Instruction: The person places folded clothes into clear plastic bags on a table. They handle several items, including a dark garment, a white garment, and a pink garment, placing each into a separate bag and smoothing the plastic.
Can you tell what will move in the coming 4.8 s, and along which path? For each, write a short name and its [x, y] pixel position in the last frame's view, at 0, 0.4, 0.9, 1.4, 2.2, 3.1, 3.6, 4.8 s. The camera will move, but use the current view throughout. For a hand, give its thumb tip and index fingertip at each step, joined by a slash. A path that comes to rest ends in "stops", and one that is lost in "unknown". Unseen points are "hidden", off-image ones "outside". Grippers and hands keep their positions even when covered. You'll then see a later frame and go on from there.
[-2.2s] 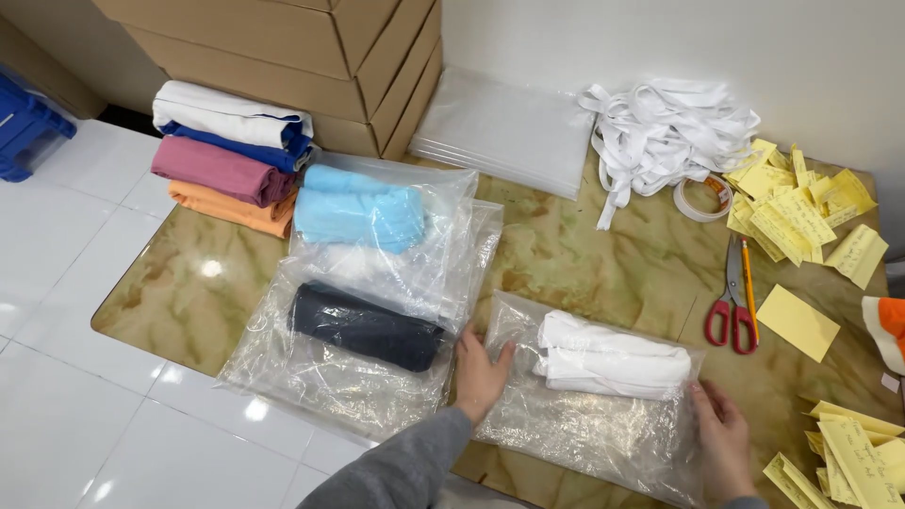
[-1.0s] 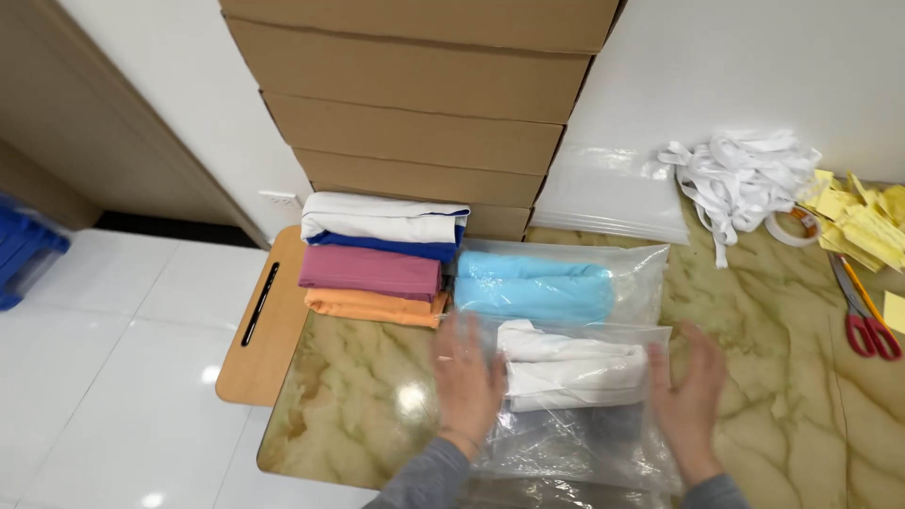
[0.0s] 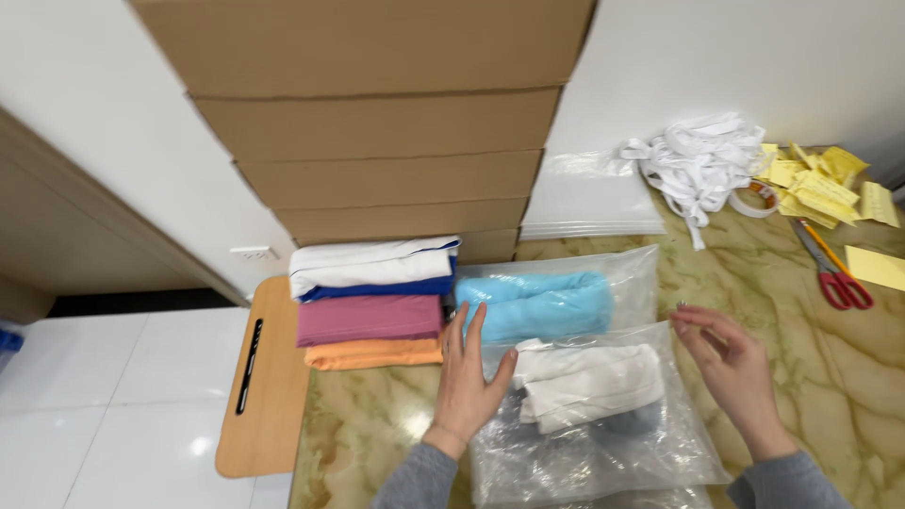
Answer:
clear plastic zip bag: [591, 195] [591, 195] [574, 193] [648, 193] [792, 415] [808, 360] [796, 355] [791, 307]
left hand: [512, 352]/[484, 305] [586, 251]/[586, 240] [600, 220]/[599, 210] [540, 215]/[567, 244] [693, 424]/[659, 387] [774, 374]/[792, 391] [706, 285]/[710, 289] [733, 428]/[733, 418]
right hand: [680, 328]/[673, 317] [682, 243]/[682, 235] [621, 231]/[615, 229] [736, 205]/[725, 206] [865, 504]/[858, 498] [769, 319]/[756, 289] [820, 361]/[818, 371] [818, 396]/[797, 434]

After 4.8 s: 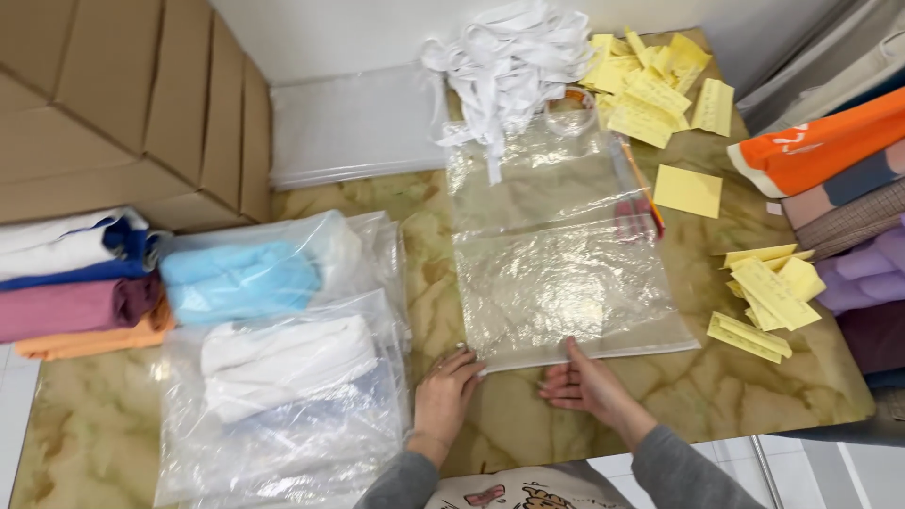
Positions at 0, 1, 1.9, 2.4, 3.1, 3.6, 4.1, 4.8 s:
clear plastic zip bag: [559, 243] [546, 225] [539, 248] stops
folded pink garment: [76, 308] [76, 308] [76, 308] [76, 308] [39, 325] [138, 375] [544, 341] [645, 417]
left hand: [481, 376]/[485, 365] [463, 327]/[468, 328] [314, 393]/[323, 375] [63, 328]/[89, 324] [20, 320]/[54, 310] [111, 373]/[129, 356] [489, 358]/[499, 325] [528, 366]/[541, 356]
right hand: [571, 337]/[549, 374] [614, 336]/[612, 333] [471, 363]/[449, 324] [210, 402]/[196, 372] [284, 366]/[283, 338] [205, 346]/[220, 318] [540, 353]/[541, 333] [643, 430]/[642, 388]

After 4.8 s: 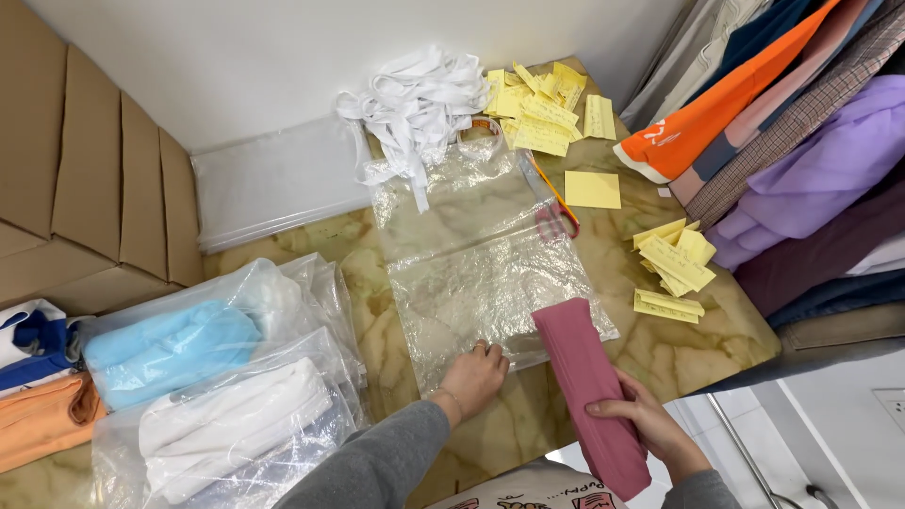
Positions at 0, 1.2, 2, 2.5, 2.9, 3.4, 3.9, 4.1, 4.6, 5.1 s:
clear plastic zip bag: [481, 262] [520, 298] [508, 300] [489, 299] [481, 307] [483, 313] [489, 307] stops
folded pink garment: [591, 396] [535, 315] [442, 211] stops
left hand: [484, 376]/[495, 364] [572, 374]/[568, 369] [546, 416]/[550, 405] [511, 442]/[512, 419] [616, 383]/[620, 343] [633, 357]/[625, 352] [620, 366]/[612, 362] [622, 369]/[612, 367] [616, 372]/[608, 373] [604, 361]/[605, 359]
right hand: [591, 409]/[586, 371] [537, 311]/[529, 309] [477, 264]/[481, 248] [661, 424]/[653, 414] [648, 360]/[633, 350] [640, 353]/[636, 352] [631, 364]/[623, 361] [638, 364]/[627, 365] [624, 367]/[617, 365] [618, 352]/[615, 355]

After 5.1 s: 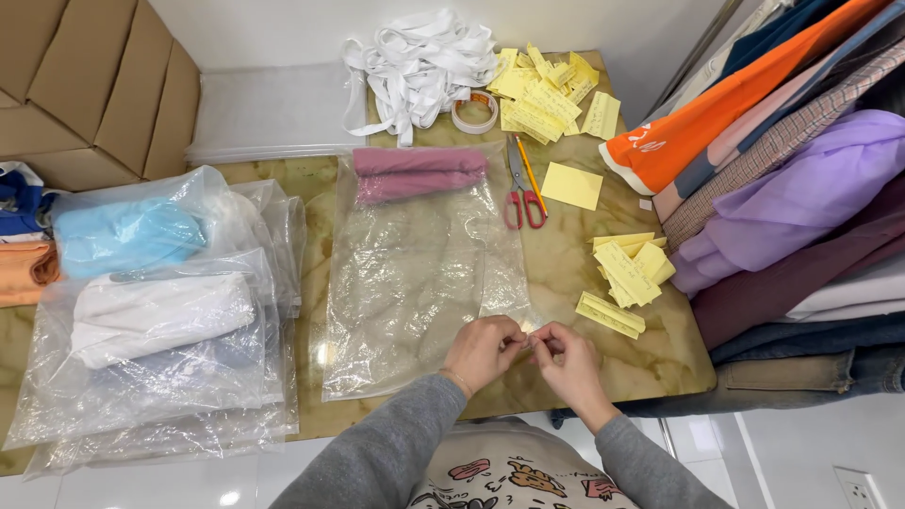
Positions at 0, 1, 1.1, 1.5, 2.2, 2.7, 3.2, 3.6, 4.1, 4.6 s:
clear plastic zip bag: [427, 269] [460, 256] [458, 259] [447, 271] [452, 304] [444, 328] stops
folded pink garment: [420, 173] [425, 173] [424, 173] [419, 174] [428, 237] [440, 320] [431, 318] [432, 317] [432, 316] [425, 309]
left hand: [519, 346]/[519, 344] [388, 396]/[383, 392] [379, 405]/[374, 404] [353, 331]/[345, 297] [354, 346]/[364, 355] [352, 373]/[328, 363] [420, 311]/[397, 275] [420, 308]/[400, 274] stops
right hand: [534, 341]/[530, 343] [599, 319]/[598, 317] [591, 330]/[584, 329] [570, 274]/[539, 252] [550, 316]/[544, 324] [536, 316]/[552, 302] [438, 308]/[435, 268] stops

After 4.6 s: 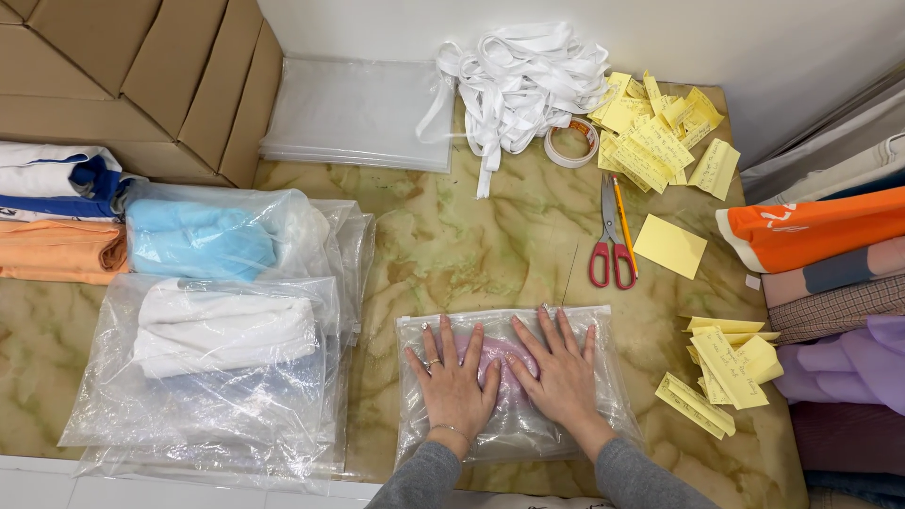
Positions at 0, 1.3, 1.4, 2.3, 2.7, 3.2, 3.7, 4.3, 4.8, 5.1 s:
clear plastic zip bag: [509, 385] [527, 288] [523, 310] [509, 371] [521, 362] [482, 338] [247, 322] [195, 316] stops
folded pink garment: [495, 361] [517, 278] [517, 280] [507, 332] [512, 324] [489, 307] [243, 284] [194, 297] stops
left hand: [496, 362]/[479, 323] [395, 322]/[392, 316] [384, 372]/[392, 360] [495, 380]/[479, 336] [427, 344]/[389, 328] [373, 324]/[372, 332] [127, 291]/[138, 296] [219, 302]/[181, 251] [341, 290]/[343, 264] [393, 280]/[384, 260]
right hand: [511, 360]/[513, 319] [679, 304]/[677, 285] [661, 355]/[665, 352] [525, 365]/[542, 318] [604, 337]/[641, 316] [592, 317]/[594, 299] [359, 291]/[360, 291] [240, 317]/[237, 270] [435, 179]/[439, 179] [429, 166]/[431, 161]

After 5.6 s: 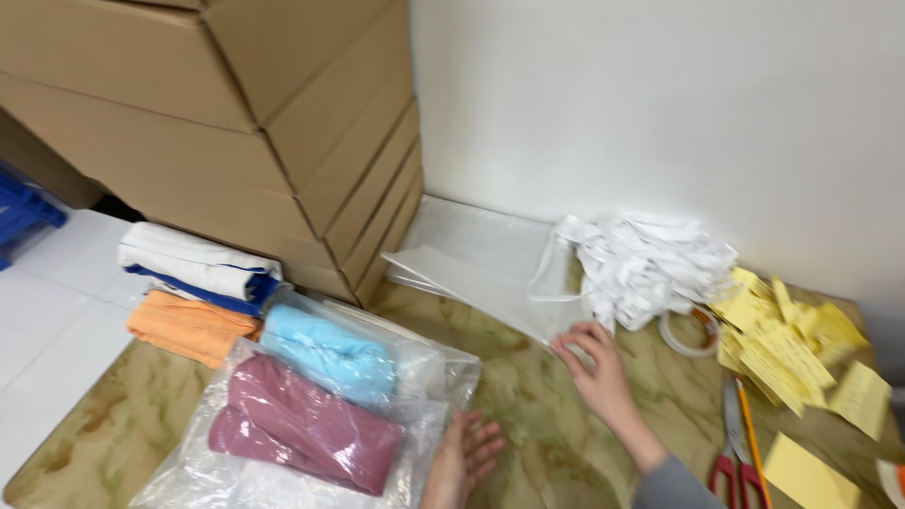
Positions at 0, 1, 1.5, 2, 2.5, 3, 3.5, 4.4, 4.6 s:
clear plastic zip bag: [488, 283] outside outside outside outside outside [629, 447] [641, 455] [639, 453]
left hand: [453, 412]/[483, 414] outside/[582, 508] outside outside outside [591, 396]/[584, 393] [564, 310]/[546, 279] outside outside
right hand: [557, 346]/[558, 345] [633, 492]/[640, 457] outside [769, 451]/[798, 443] outside outside outside outside outside

